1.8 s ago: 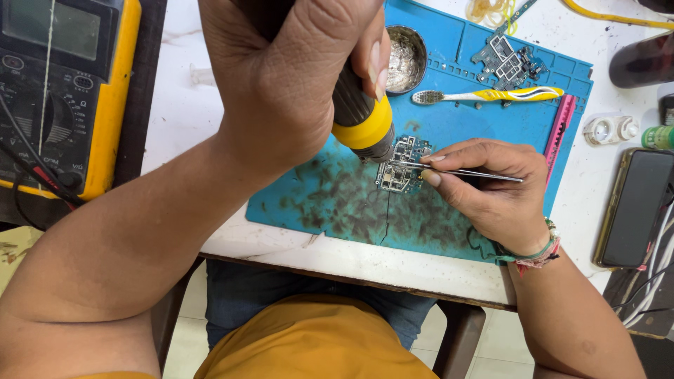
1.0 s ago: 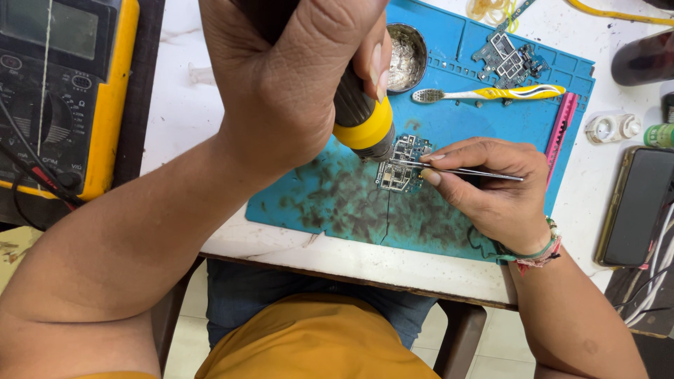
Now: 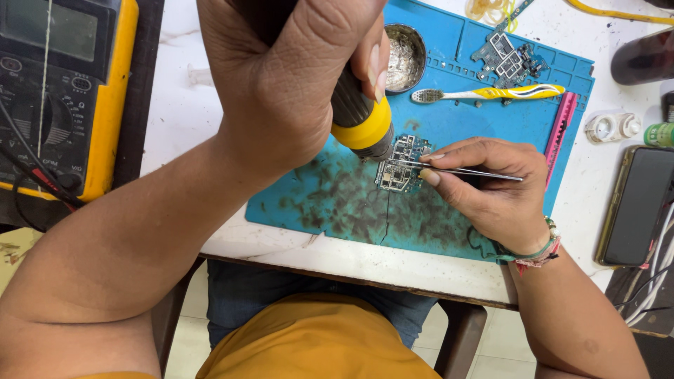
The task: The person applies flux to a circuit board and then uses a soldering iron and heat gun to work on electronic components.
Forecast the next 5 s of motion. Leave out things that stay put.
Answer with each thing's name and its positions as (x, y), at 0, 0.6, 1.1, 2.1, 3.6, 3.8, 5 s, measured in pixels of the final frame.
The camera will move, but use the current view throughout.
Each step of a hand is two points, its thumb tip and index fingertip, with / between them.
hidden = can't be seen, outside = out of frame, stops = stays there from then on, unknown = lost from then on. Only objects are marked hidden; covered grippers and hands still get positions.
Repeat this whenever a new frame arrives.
left hand: outside/(362, 64) outside/(369, 60) outside/(386, 30) outside/(365, 34) outside/(367, 47) stops

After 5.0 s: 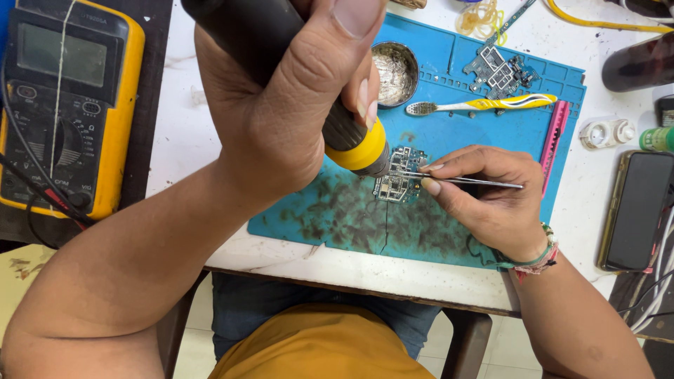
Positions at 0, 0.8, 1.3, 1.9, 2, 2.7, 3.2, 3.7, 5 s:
black and yellow heat gun: (339, 122) (340, 122) (340, 124) (347, 133) stops
left hand: (351, 24)/(348, 75) (350, 27)/(347, 79) (354, 26)/(355, 76) (369, 26)/(355, 99) (370, 29)/(355, 98) (369, 37)/(360, 98) (365, 36)/(366, 97) stops

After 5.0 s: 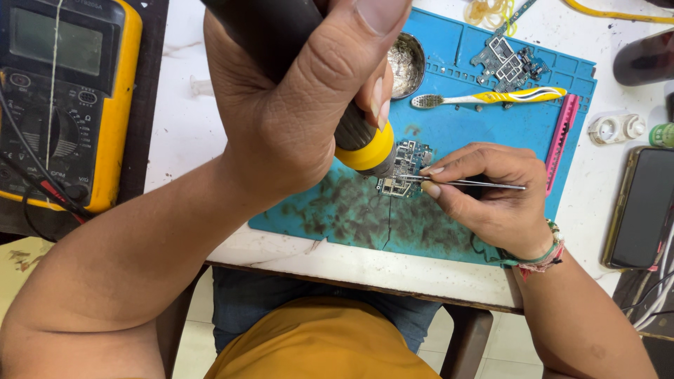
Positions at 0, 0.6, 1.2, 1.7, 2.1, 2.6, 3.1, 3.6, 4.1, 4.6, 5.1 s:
left hand: (373, 15)/(378, 82) (376, 14)/(380, 81) (378, 13)/(386, 80) (377, 16)/(386, 81) (374, 19)/(387, 82) (368, 11)/(379, 75) (350, 3)/(372, 71) (373, 10)/(383, 75) (376, 13)/(386, 76) (380, 14)/(386, 79) (383, 14)/(387, 80)

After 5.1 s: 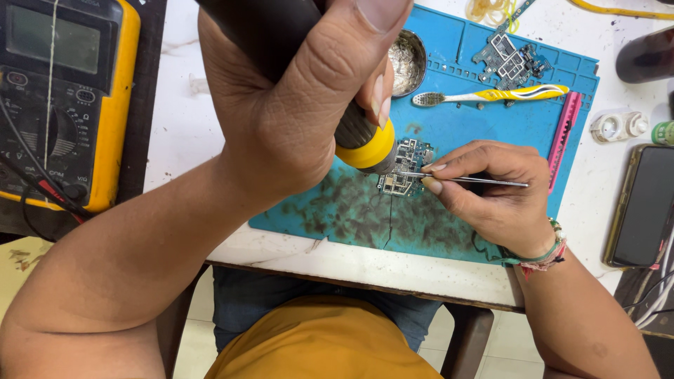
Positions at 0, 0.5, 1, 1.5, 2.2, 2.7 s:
left hand: (383, 9)/(387, 78) (379, 3)/(383, 73) (375, 13)/(375, 75) (379, 19)/(372, 81) (369, 22)/(375, 77) (377, 17)/(383, 77)

